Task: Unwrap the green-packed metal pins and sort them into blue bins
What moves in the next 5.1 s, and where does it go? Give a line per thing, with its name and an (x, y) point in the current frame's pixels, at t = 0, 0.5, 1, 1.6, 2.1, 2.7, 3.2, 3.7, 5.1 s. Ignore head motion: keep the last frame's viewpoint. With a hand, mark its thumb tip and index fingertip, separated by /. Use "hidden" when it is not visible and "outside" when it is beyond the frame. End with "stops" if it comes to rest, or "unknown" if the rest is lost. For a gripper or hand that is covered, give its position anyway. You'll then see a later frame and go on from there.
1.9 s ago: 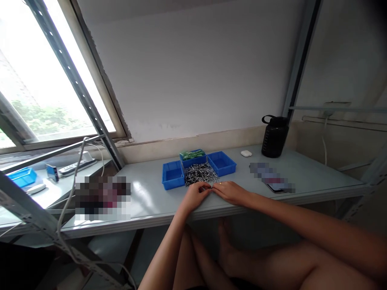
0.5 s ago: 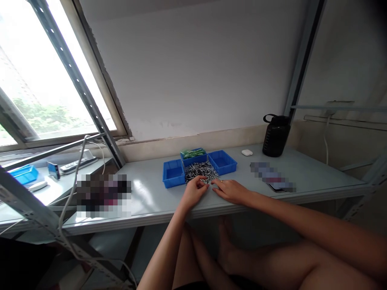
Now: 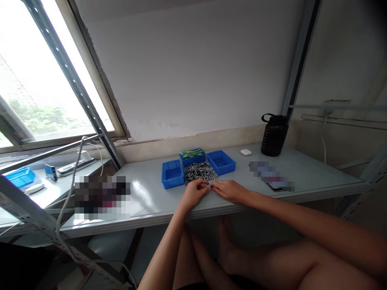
right hand: (214, 189)/(213, 190) (213, 188)/(212, 187) (213, 190)/(213, 189) (214, 188)/(210, 184) (219, 172)/(218, 172) (216, 183)/(215, 179) (213, 183)/(214, 179) (215, 183)/(213, 183) (212, 186)/(208, 185)

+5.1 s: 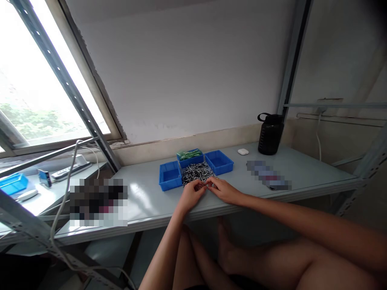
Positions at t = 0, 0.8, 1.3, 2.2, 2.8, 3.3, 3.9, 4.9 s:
left hand: (206, 187)/(208, 188) (203, 188)/(205, 187) (204, 186)/(205, 180) (208, 188)/(206, 191) (206, 185)/(207, 188) (205, 186)/(207, 187) (205, 185)/(206, 184) (194, 183)/(196, 182)
right hand: (210, 187)/(206, 186) (210, 186)/(206, 180) (208, 189)/(208, 192) (208, 186)/(209, 191) (208, 188)/(209, 192) (209, 185)/(206, 182) (208, 189)/(209, 193) (210, 196)/(207, 198)

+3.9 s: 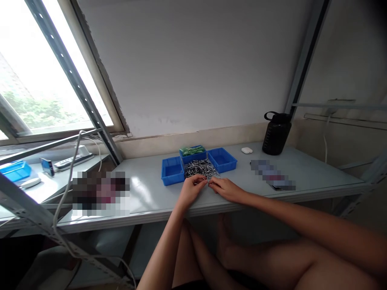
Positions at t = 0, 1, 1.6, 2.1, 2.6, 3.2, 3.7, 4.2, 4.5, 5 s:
small metal pin: (207, 180) hidden (172, 171) stops
left hand: (207, 181)/(208, 180) (195, 178)/(198, 178) (195, 180)/(198, 177) (196, 179)/(199, 175) (197, 178)/(201, 175) (197, 178)/(201, 175) (197, 178)/(202, 176) (200, 180)/(205, 178) (202, 181)/(208, 179) (201, 181)/(208, 180)
right hand: (210, 185)/(211, 189) (212, 192)/(208, 194) (212, 192)/(208, 194) (212, 193)/(209, 194) (207, 190)/(206, 191) (207, 189)/(205, 189) (208, 184)/(203, 180) (207, 181)/(204, 178) (207, 183)/(208, 187) (206, 182)/(206, 184)

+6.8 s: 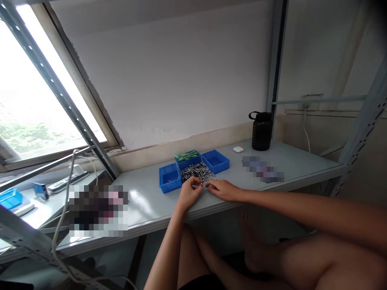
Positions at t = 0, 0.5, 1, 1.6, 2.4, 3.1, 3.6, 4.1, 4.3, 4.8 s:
right hand: (209, 189)/(206, 188) (210, 190)/(206, 188) (210, 185)/(211, 190) (210, 189)/(211, 193) (211, 189)/(209, 191) (208, 177)/(209, 183) (207, 180)/(207, 183) (205, 184)/(203, 187) stops

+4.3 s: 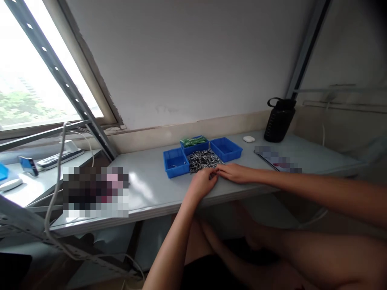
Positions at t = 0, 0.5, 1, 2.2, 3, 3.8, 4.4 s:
left hand: (216, 176)/(218, 176) (214, 175)/(215, 176) (212, 175)/(215, 175) (211, 172)/(214, 172) (212, 173)/(215, 173) (212, 171)/(214, 174) (210, 170)/(212, 169)

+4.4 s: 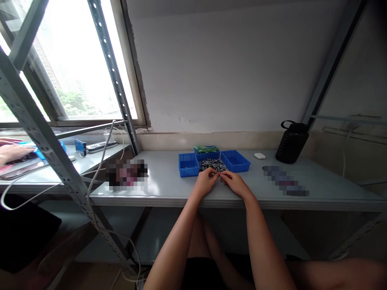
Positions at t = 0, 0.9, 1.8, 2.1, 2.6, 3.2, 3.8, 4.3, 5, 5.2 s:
left hand: (217, 175)/(219, 175) (219, 176)/(220, 176) (215, 173)/(216, 173) (217, 176)/(217, 178) (219, 176)/(219, 176) (218, 173)/(217, 180) (219, 176)/(219, 181) (214, 171)/(214, 175) (195, 164)/(193, 166) (192, 164)/(190, 165)
right hand: (221, 175)/(219, 178) (223, 173)/(221, 176) (221, 174)/(218, 175) (223, 173)/(220, 174) (223, 174)/(221, 177) (226, 171)/(224, 175) (226, 170)/(224, 171) stops

